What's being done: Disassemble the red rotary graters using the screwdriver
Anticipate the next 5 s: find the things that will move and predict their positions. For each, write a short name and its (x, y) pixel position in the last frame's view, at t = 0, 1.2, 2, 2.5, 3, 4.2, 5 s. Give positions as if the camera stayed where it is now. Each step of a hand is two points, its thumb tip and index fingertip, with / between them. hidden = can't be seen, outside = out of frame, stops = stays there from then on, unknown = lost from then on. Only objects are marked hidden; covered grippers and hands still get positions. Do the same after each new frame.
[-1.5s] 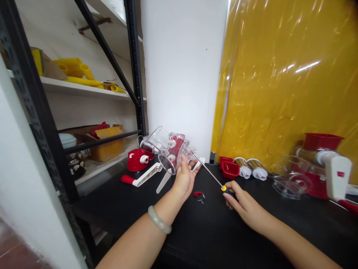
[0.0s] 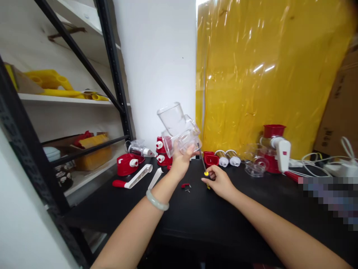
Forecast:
clear plastic grater housing: (179, 133) (188, 125) (175, 128) (174, 129) (171, 129) stops
black and yellow screwdriver: (206, 171) (202, 170) (201, 172) (201, 173) (198, 174) stops
left hand: (195, 145)/(185, 137) (200, 140)/(190, 132) (185, 137)/(179, 135) (183, 137)/(177, 135) (181, 138)/(177, 135) stops
right hand: (203, 179)/(206, 176) (200, 181)/(199, 169) (202, 181)/(198, 173) (201, 189)/(198, 176) (199, 200)/(204, 187) (201, 196)/(197, 177) (200, 196)/(197, 176)

